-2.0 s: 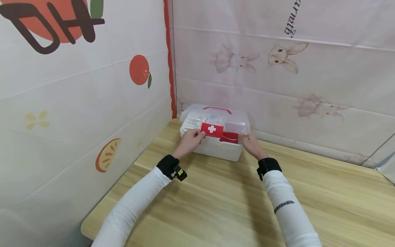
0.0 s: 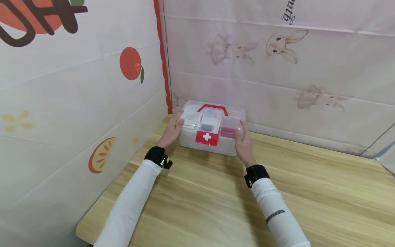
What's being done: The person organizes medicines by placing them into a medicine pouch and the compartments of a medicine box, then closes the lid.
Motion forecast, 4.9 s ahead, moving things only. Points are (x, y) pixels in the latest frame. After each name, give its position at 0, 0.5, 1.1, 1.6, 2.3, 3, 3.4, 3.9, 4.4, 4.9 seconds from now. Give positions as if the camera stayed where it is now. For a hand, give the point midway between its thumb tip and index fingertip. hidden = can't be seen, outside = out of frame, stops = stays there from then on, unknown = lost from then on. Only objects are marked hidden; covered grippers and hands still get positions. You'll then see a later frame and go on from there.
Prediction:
white first aid box with clear lid and red handle: (212, 128) (212, 127) (222, 131) (237, 138) (247, 143) (258, 152) (260, 154) stops
left hand: (180, 114) (185, 119) (194, 127) (207, 132) (215, 137) (224, 146) (226, 149) (229, 144) (232, 143) (235, 146)
right hand: (235, 123) (230, 130) (242, 137) (258, 145) (269, 151) (283, 163) (286, 167) (286, 167) (288, 157) (281, 157)

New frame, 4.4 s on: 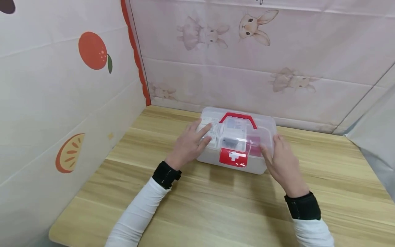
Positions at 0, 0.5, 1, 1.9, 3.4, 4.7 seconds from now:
left hand: (208, 131) (212, 134) (214, 139) (214, 141) (219, 142) (211, 141)
right hand: (263, 141) (257, 142) (247, 151) (246, 151) (243, 147) (252, 152)

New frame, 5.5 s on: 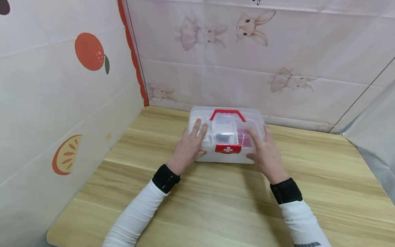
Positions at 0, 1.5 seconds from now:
white first aid box with clear lid and red handle: (226, 134) (207, 123)
left hand: (204, 138) (186, 125)
right hand: (244, 142) (223, 126)

